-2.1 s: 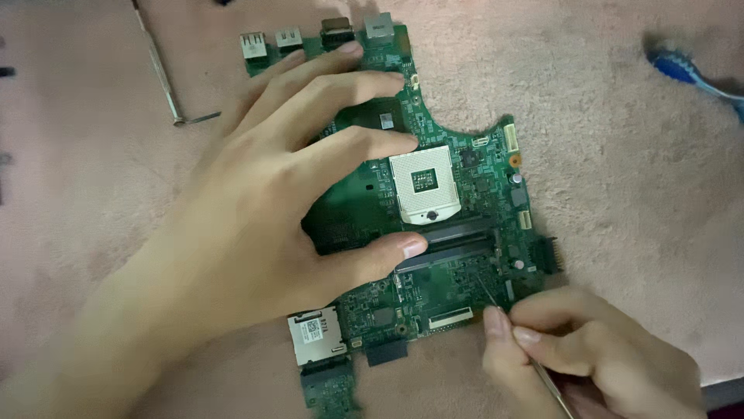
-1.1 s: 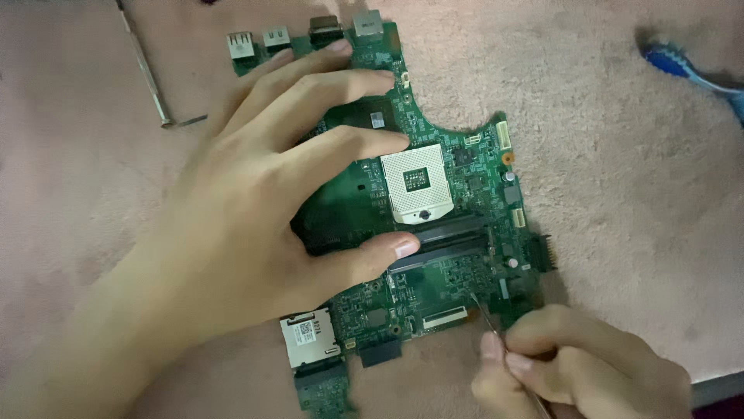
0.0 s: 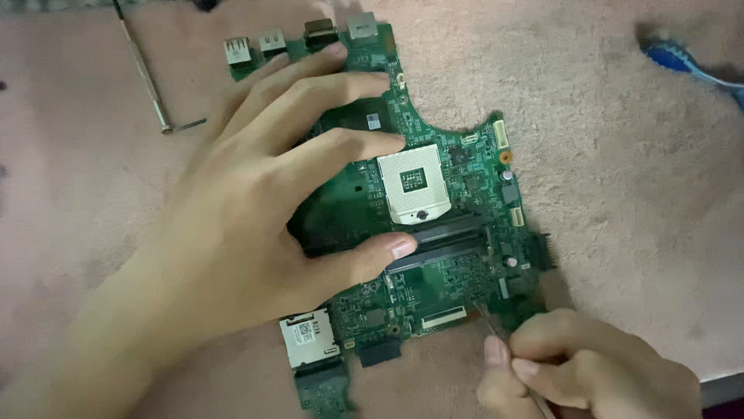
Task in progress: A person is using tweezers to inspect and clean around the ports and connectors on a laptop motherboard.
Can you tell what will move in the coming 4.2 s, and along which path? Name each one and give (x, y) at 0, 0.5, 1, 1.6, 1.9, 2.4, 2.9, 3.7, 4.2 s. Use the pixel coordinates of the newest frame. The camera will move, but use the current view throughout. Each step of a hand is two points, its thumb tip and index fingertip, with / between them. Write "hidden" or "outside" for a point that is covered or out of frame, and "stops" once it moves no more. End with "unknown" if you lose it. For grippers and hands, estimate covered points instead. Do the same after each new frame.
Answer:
thin silver precision tool: (522, 377) (523, 376) (518, 382) (609, 323) (571, 306) (540, 316) (548, 316) (555, 315) (555, 316)
right hand: (484, 328)/(515, 392) (485, 331)/(526, 406) (475, 332)/(536, 411) (544, 312)/(573, 310) (503, 315)/(565, 321) (478, 289)/(561, 324) (525, 293)/(602, 307) (504, 287)/(569, 318) (499, 281)/(572, 326)

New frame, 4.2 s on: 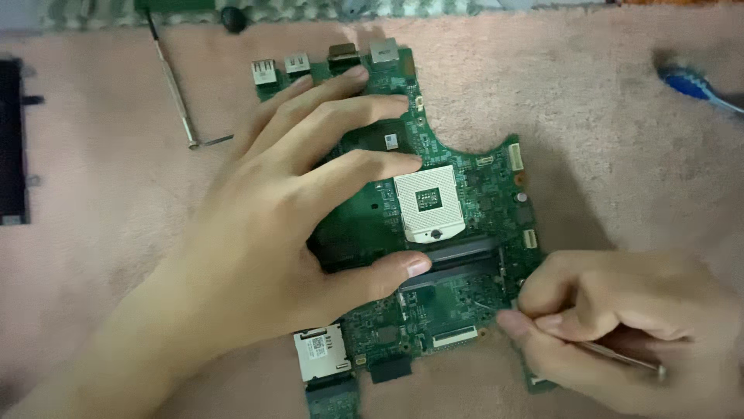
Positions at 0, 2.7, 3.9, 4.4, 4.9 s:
green laptop motherboard: (385, 243) (380, 279) (378, 334) (359, 398) (339, 370)
thin silver precision tool: (567, 339) hidden outside (700, 347) (703, 215)
left hand: (422, 262)/(415, 179) (421, 274)/(428, 196) (509, 360)/(465, 159) (416, 315)/(292, 228) (414, 400)/(434, 163)

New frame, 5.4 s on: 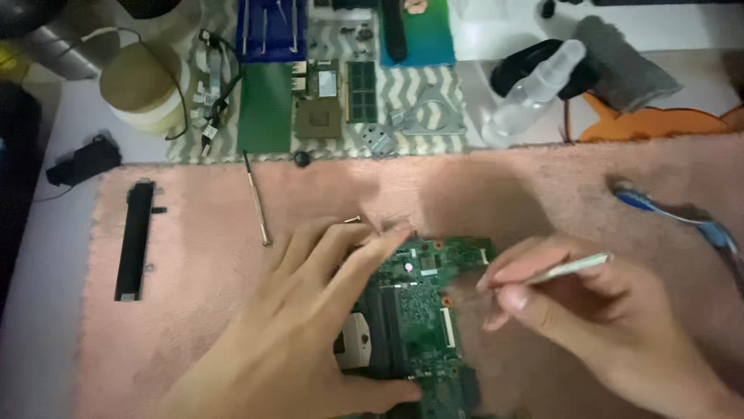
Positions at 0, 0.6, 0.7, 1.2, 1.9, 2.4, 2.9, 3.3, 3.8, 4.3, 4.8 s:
green laptop motherboard: (358, 384) (361, 360) (361, 361) (363, 365) (362, 368) (361, 369) (360, 372) (359, 370) (358, 371) (360, 374) (354, 373)
thin silver precision tool: (535, 280) (529, 305) (525, 305) (527, 312) (523, 314) (524, 319) (525, 322) (531, 330) (535, 337) (535, 340) (549, 356)
left hand: (422, 391)/(409, 232) (404, 370)/(404, 245) (402, 371)/(404, 247) (395, 365)/(404, 250) (404, 381)/(408, 262) (405, 380)/(409, 272) (404, 385)/(406, 276) (405, 374)/(406, 277) (405, 379)/(407, 276) (406, 384)/(407, 282) (400, 385)/(399, 285)
right hand: (507, 295)/(489, 289) (494, 314)/(499, 315) (492, 315)/(497, 315) (481, 315)/(504, 327) (477, 318)/(504, 331) (480, 324)/(511, 338) (479, 328)/(515, 343) (482, 329)/(499, 348) (484, 338)/(512, 365) (487, 340)/(505, 365) (507, 356)/(531, 366)

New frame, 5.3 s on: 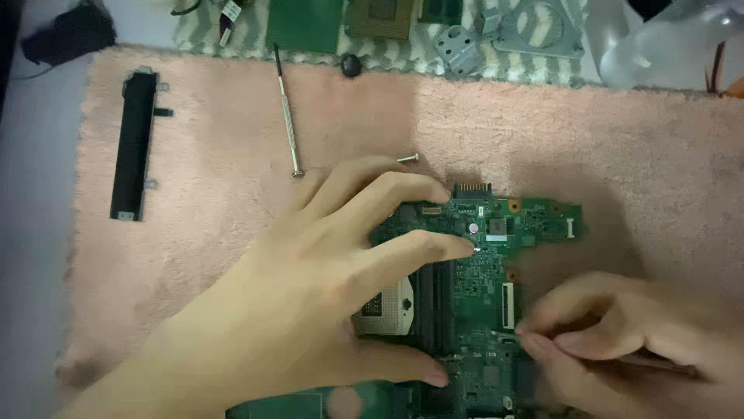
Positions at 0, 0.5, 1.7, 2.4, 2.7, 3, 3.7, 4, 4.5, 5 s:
thin silver precision tool: (604, 354) (599, 353) (588, 352) (594, 350) (589, 355) (578, 356) (583, 358) (568, 360) (568, 361) (569, 368)
right hand: (533, 349)/(568, 363) (535, 333)/(570, 376) (522, 340)/(544, 375) (528, 337)/(550, 366) (521, 345)/(528, 358) (519, 347)/(532, 375) (526, 349)/(530, 370) (492, 349)/(524, 381) (506, 342)/(526, 382) (500, 347)/(530, 393)

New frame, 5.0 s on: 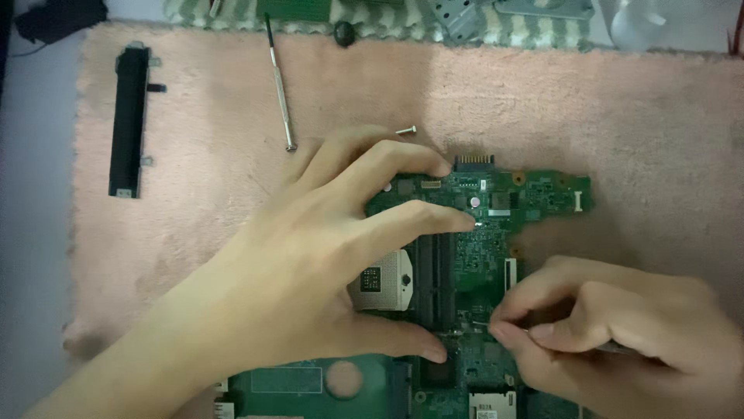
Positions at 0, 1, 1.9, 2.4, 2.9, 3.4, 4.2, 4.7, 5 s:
green laptop motherboard: (392, 331) (392, 330) (393, 329) (392, 328) (392, 329) (393, 330) (385, 327) (385, 335) (380, 340)
thin silver precision tool: (572, 341) (585, 340) (585, 335) (592, 332) (593, 342) (615, 345) (646, 331) (694, 377) outside
left hand: (444, 358)/(462, 224) (446, 354)/(462, 226) (445, 357)/(463, 224) (445, 359)/(463, 224) (445, 357)/(463, 225) (449, 361)/(465, 223) (445, 312)/(449, 231) (437, 314)/(448, 232) (432, 323)/(442, 233)
right hand: (501, 321)/(531, 367) (510, 330)/(564, 358) (509, 324)/(564, 357) (519, 324)/(579, 347) (527, 328)/(569, 359) (545, 327)/(598, 350) (578, 333)/(629, 317) (631, 372)/(628, 335) (549, 404)/(557, 370)

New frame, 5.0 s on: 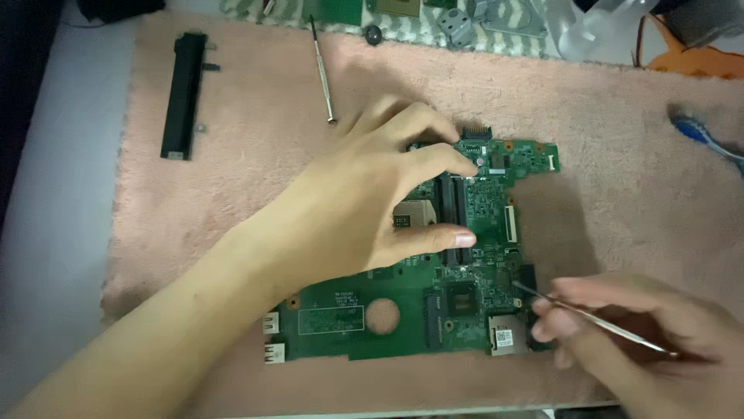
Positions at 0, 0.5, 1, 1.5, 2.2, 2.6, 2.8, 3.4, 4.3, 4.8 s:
thin silver precision tool: (595, 320) (518, 326) (498, 333) (500, 335) (500, 335) (490, 331) (489, 331) (501, 335) (504, 344) (509, 343)
left hand: (466, 240)/(467, 174) (466, 238)/(465, 176) (465, 230)/(465, 172) (453, 202)/(459, 176) (455, 201)/(459, 176) stops
right hand: (551, 312)/(555, 282) (486, 298)/(481, 286) (479, 296)/(467, 292) (480, 298)/(467, 294) (482, 299)/(466, 296) (472, 296)/(458, 296) (471, 294)/(459, 302) (483, 302)/(468, 292) (492, 303)/(469, 302) (493, 299)/(477, 303)

